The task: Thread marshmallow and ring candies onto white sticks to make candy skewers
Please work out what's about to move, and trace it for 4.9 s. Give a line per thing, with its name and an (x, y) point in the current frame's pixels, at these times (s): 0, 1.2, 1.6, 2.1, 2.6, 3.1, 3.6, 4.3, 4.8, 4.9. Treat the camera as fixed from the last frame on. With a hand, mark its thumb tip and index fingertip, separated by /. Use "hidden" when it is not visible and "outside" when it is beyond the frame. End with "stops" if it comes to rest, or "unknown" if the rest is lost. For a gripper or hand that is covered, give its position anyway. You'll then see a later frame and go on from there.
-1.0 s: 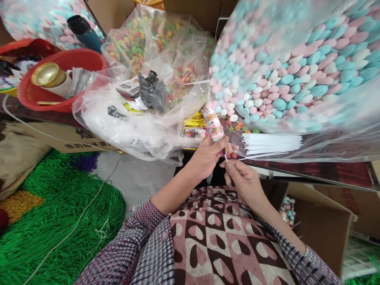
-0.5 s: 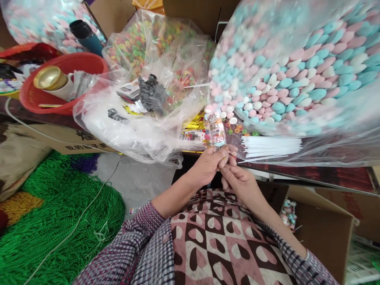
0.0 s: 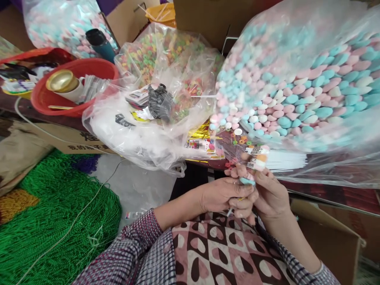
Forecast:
wrapped candy skewer: (252, 173) (207, 140) (204, 140) (220, 143) (222, 144) (239, 155) (233, 150) (230, 146) stops
gold twist tie: hidden hidden (237, 142) (217, 155) (218, 157) (222, 170) (228, 164) (227, 160) (224, 160) (223, 160)
left hand: (260, 188)/(246, 202) (209, 144)/(210, 155) (207, 143)/(208, 153) (222, 154)/(217, 158) (221, 154)/(219, 162) (226, 166)/(223, 178) (225, 158)/(223, 171) (221, 156)/(222, 161) (223, 159)/(223, 161) (224, 160)/(225, 156)
right hand: (253, 170)/(239, 158) (235, 138)/(235, 139) (239, 133)/(239, 137) (224, 157)/(221, 157) (224, 159)/(223, 162) (228, 166)/(222, 154) (225, 158)/(224, 161) (227, 161)/(222, 160) (225, 160)/(225, 165) (225, 160)/(226, 165)

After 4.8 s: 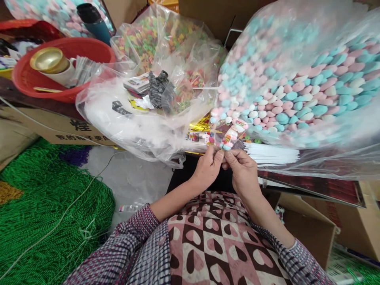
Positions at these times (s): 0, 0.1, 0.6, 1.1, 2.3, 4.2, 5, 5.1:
wrapped candy skewer: (230, 138) (229, 138) (234, 165) (226, 145) (246, 189) hidden hidden hidden
gold twist tie: (224, 152) (224, 152) (226, 154) (230, 158) (244, 180) hidden hidden hidden
left hand: (223, 151)/(223, 153) (224, 152)/(225, 148) (224, 148)/(255, 167) (208, 133)/(235, 154) (236, 191)/(251, 193) unknown
right hand: (225, 152)/(225, 157) (226, 152)/(226, 157) (229, 151)/(228, 152) (234, 156)/(230, 160) (258, 183)/(252, 181) (264, 153)/(259, 149) (260, 155)/(253, 149) (260, 155)/(253, 149)

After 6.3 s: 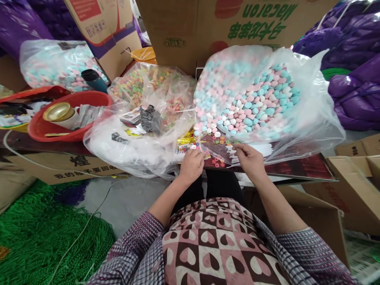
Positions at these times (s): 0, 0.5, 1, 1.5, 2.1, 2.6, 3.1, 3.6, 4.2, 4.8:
left hand: (202, 158)/(206, 155) (205, 153)/(208, 150) (211, 154)/(210, 152) (211, 142)/(211, 144) (211, 158)/(212, 153) (208, 161)/(209, 157) (210, 161)/(209, 160) (211, 160)/(210, 159) (209, 159)/(211, 156) (209, 152)/(217, 155)
right hand: (236, 148)/(230, 145) (219, 141)/(219, 142) (223, 141)/(222, 141) (220, 154)/(215, 153) (230, 149)/(225, 145) (220, 164)/(218, 157) (217, 161)/(214, 156) (219, 159)/(217, 158) (221, 159)/(219, 158) (213, 159)/(211, 157)

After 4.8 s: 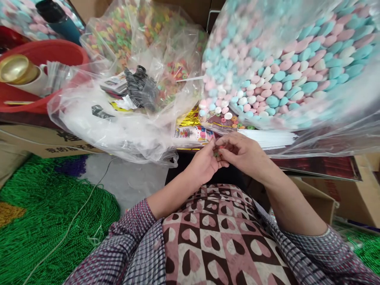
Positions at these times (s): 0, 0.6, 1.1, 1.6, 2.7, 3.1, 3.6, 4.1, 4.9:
handful of small ring candies: (217, 154) (204, 144) (207, 149) (211, 152) (219, 148) (225, 131) (222, 133) (223, 134) (226, 141)
left hand: (216, 138)/(225, 143) (201, 131)/(206, 135) (207, 138)/(214, 139) (211, 136)/(218, 138) (219, 133)/(223, 139) (227, 118)/(228, 121) (223, 121)/(227, 121) (224, 123)/(230, 125) (237, 130)/(235, 132)
right hand: (221, 148)/(218, 145) (218, 144)/(215, 140) (225, 145)/(223, 143) (219, 147)/(211, 149) (238, 131)/(233, 127) (232, 145)/(229, 142) (244, 129)/(241, 131) (242, 128)/(242, 131) (237, 130)/(238, 128)

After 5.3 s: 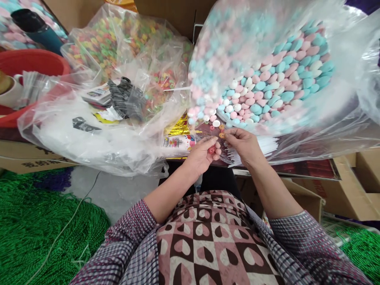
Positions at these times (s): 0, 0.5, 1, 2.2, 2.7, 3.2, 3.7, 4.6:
left hand: (221, 136)/(218, 139) (216, 133)/(215, 137) (212, 131)/(218, 136) (214, 133)/(218, 136) (218, 134)/(218, 138) stops
right hand: (223, 135)/(223, 133) (232, 132)/(226, 131) (224, 134)/(219, 133) (222, 134)/(226, 138) (246, 135)/(242, 135) (236, 135)/(237, 137) (234, 136)/(231, 135) (219, 137)/(215, 137)

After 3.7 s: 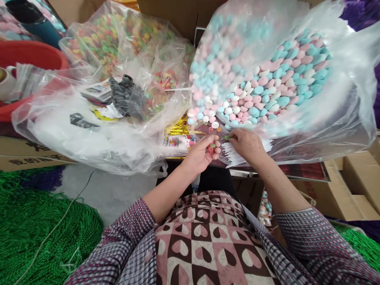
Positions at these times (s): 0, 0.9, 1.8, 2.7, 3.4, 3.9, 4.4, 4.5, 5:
right hand: (231, 137)/(229, 137) (217, 138)/(213, 138) (218, 125)/(211, 126) (208, 124)/(207, 119) (217, 126)/(214, 130) (214, 123)/(215, 123) (224, 129)/(216, 131) (222, 124)/(215, 125) (207, 119)/(207, 120)

